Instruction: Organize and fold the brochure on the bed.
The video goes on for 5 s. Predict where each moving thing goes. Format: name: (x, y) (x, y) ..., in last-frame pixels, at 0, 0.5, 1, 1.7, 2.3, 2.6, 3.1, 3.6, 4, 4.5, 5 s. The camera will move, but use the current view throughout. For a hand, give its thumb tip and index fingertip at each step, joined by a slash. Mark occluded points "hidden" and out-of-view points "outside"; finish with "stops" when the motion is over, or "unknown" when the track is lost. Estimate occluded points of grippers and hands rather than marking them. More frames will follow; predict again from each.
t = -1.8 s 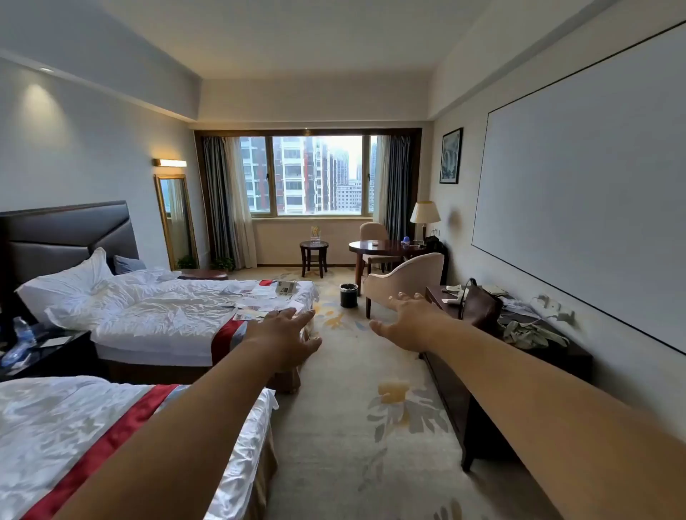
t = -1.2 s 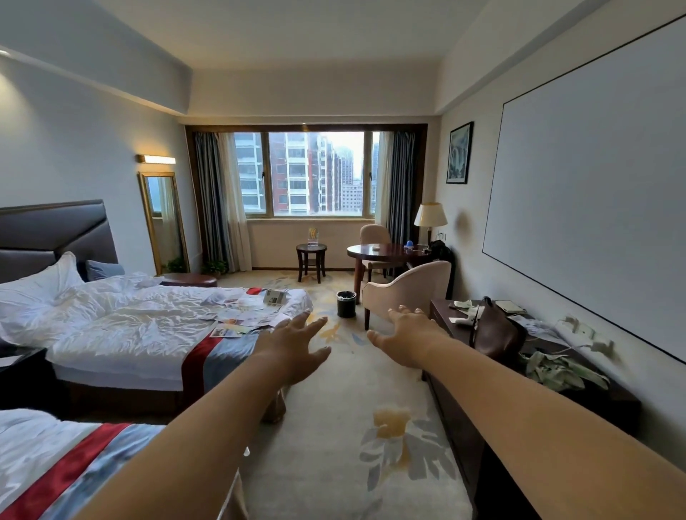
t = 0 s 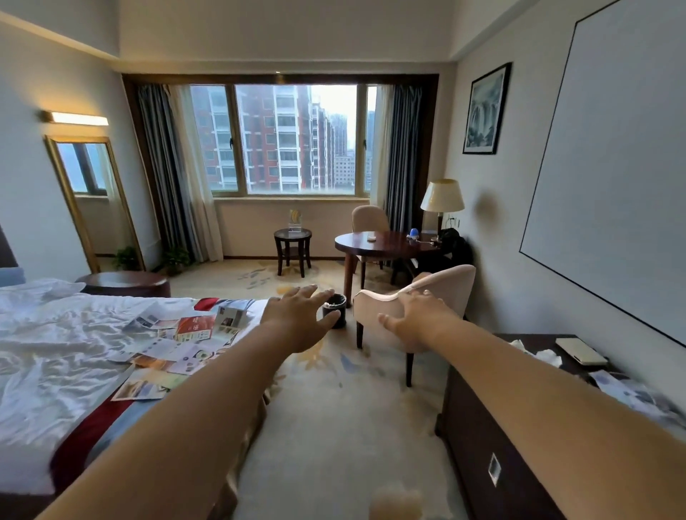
purple food brochure with crab cover: (177, 356) (177, 356) (177, 356) (177, 356) (177, 356) (177, 356) (177, 356) (177, 356) (184, 356) (186, 357) (190, 350)
left hand: (339, 310)/(332, 285) (362, 255)/(354, 248) (354, 224)/(352, 214) (288, 224)/(280, 219) (191, 246)/(175, 244) (175, 260)/(158, 260) (157, 271)/(138, 274) (197, 325)/(184, 332) (224, 345)/(204, 357) (216, 351)/(193, 362) (199, 371)/(178, 359)
right hand: (382, 310)/(396, 299) (382, 261)/(391, 249) (369, 226)/(376, 217) (310, 216)/(309, 210) (206, 236)/(198, 231) (184, 249)/(175, 246) (162, 267)/(152, 268) (189, 318)/(184, 322) (206, 346)/(192, 349) (197, 353)/(188, 351) (198, 350)/(189, 350)

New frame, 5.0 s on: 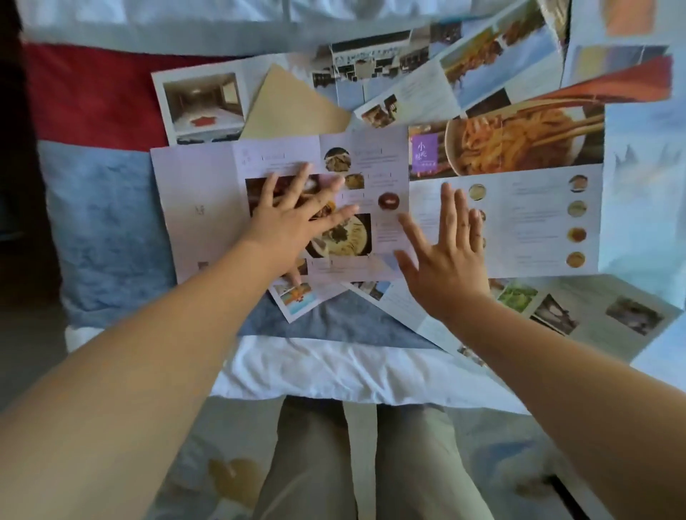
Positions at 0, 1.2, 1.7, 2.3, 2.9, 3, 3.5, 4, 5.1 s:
purple food brochure with crab cover: (413, 204) (381, 207) (369, 194) (420, 192) (476, 187) (476, 189) (478, 190) (420, 211) (332, 228)
left hand: (306, 285)/(349, 194) (253, 240)/(193, 198) (252, 236)/(186, 188) (280, 234)/(253, 174) (383, 191)/(360, 142) (386, 191)/(364, 139) (401, 178)/(380, 122) (345, 212)/(317, 161) (249, 223)/(186, 185)
right hand: (400, 247)/(405, 205) (304, 248)/(301, 205) (297, 234)/(288, 192) (369, 220)/(373, 171) (416, 208)/(435, 161) (417, 208)/(435, 162) (416, 209)/(436, 163) (373, 234)/(382, 187) (350, 236)/(355, 191)

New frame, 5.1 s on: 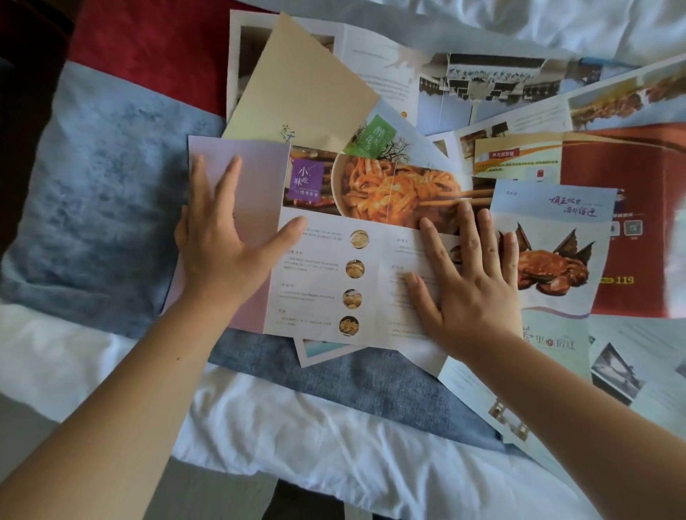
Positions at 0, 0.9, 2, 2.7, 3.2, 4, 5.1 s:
purple food brochure with crab cover: (391, 257) (507, 288) (639, 268) (611, 279) (523, 290) (426, 290) (170, 246)
left hand: (300, 219)/(234, 153) (420, 259)/(390, 179) (555, 266)/(540, 200) (542, 269)/(534, 208) (497, 293)/(447, 211) (435, 302)/(363, 213) (220, 253)/(186, 198)
right hand: (416, 273)/(433, 220) (462, 290)/(477, 236) (566, 289)/(599, 243) (584, 281)/(603, 239) (516, 280)/(540, 234) (443, 279)/(463, 229) (254, 268)/(256, 214)

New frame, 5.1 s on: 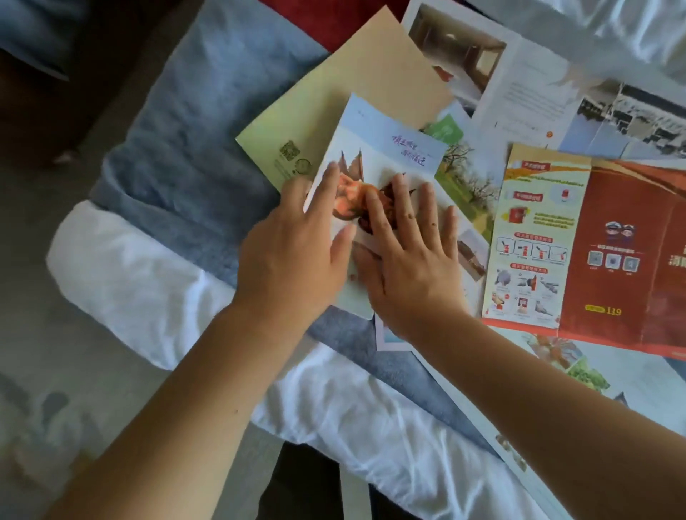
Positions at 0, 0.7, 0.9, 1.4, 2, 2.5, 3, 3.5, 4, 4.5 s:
purple food brochure with crab cover: (364, 204) (348, 201) (329, 199) (256, 201) (236, 194) (250, 193) (231, 194) (225, 197) stops
red fire safety brochure: (611, 257) (611, 257) (611, 257) (611, 257) (611, 257) (611, 257) (611, 257) (611, 257) (604, 233) (527, 215)
long green scenery brochure: (482, 284) (512, 252) (548, 230) (503, 205) (503, 205) (503, 205) (503, 205) (570, 309) (440, 293) (440, 293)
left hand: (344, 220)/(327, 156) (329, 228)/(327, 181) (320, 226)/(308, 176) (263, 242)/(239, 177) (260, 271)/(240, 195) (269, 261)/(251, 197) (259, 243)/(239, 200) (562, 194)/(571, 94) (652, 271)/outside (551, 250)/(580, 197)
right hand: (363, 244)/(377, 191) (414, 218)/(435, 167) (465, 193)/(493, 145) (266, 228)/(268, 189) (267, 209)/(266, 167) (275, 211)/(264, 166) (260, 222)/(251, 159) (607, 248)/(620, 195) (672, 290)/outside (646, 290)/(669, 251)

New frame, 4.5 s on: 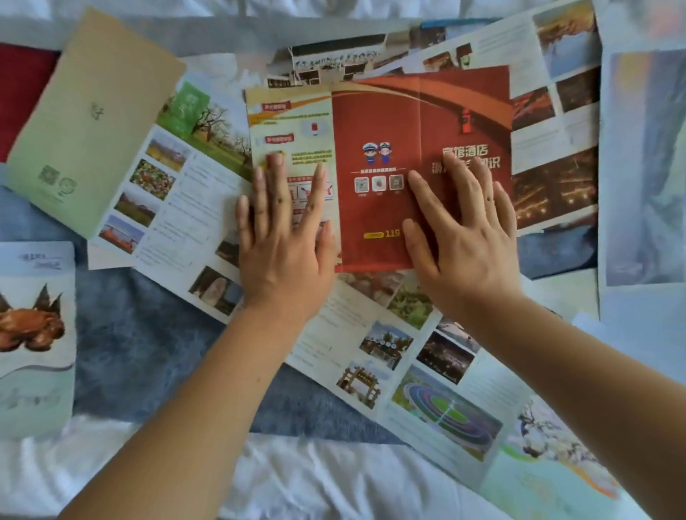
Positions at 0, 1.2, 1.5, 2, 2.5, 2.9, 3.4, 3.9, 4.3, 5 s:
red fire safety brochure: (381, 172) (333, 189) (330, 171) (341, 194) (312, 209) (268, 221) (256, 227) (255, 224) (261, 219) (259, 225)
left hand: (326, 224)/(313, 167) (265, 251)/(212, 204) (266, 218)/(199, 172) (260, 232)/(239, 184) (173, 261)/(109, 196) (124, 304)/(102, 243) (137, 294)/(102, 256) (130, 296)/(94, 256) (134, 256)/(73, 219) (129, 259)/(83, 226)
right hand: (414, 218)/(421, 170) (330, 218)/(346, 178) (306, 204)/(319, 137) (280, 221)/(276, 168) (264, 242)/(260, 190) (208, 262)/(200, 212) (175, 271)/(175, 214) (164, 274)/(168, 220) (177, 264)/(172, 195) (148, 260)/(146, 193)

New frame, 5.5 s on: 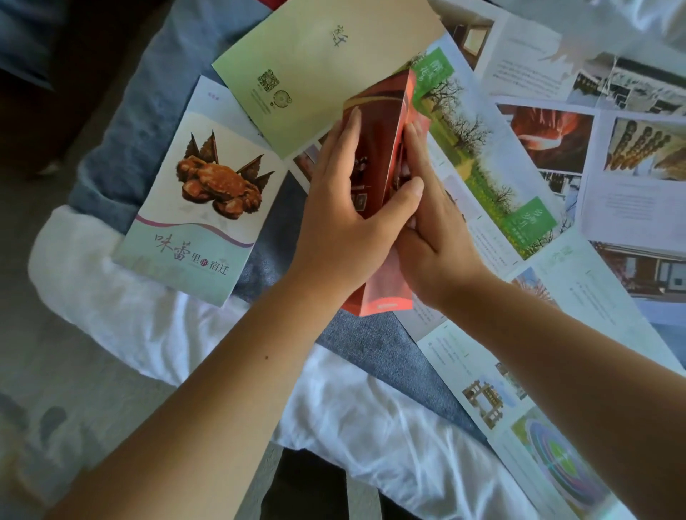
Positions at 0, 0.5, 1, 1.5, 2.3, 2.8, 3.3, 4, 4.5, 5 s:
red fire safety brochure: (384, 195) (418, 233) (420, 238) (264, 210) (210, 175) (226, 182) (228, 183) (231, 194) stops
long green scenery brochure: (488, 284) (488, 284) (488, 284) (488, 284) (488, 284) (488, 284) (488, 284) (550, 237) (593, 274) (591, 274)
left hand: (412, 184)/(358, 118) (399, 213)/(396, 143) (402, 224)/(418, 191) (229, 202)/(262, 169) (215, 217)/(201, 157) (255, 244)/(216, 167) (233, 233)/(204, 162) (514, 219)/(530, 172) (485, 224)/(496, 172) (393, 215)/(379, 153)
right hand: (405, 213)/(410, 140) (423, 231)/(433, 182) (422, 240)/(442, 188) (382, 218)/(402, 162) (233, 213)/(239, 165) (241, 222)/(264, 142) (253, 214)/(230, 153) (563, 279)/(619, 239) (612, 322)/(652, 267) (617, 321)/(653, 271)

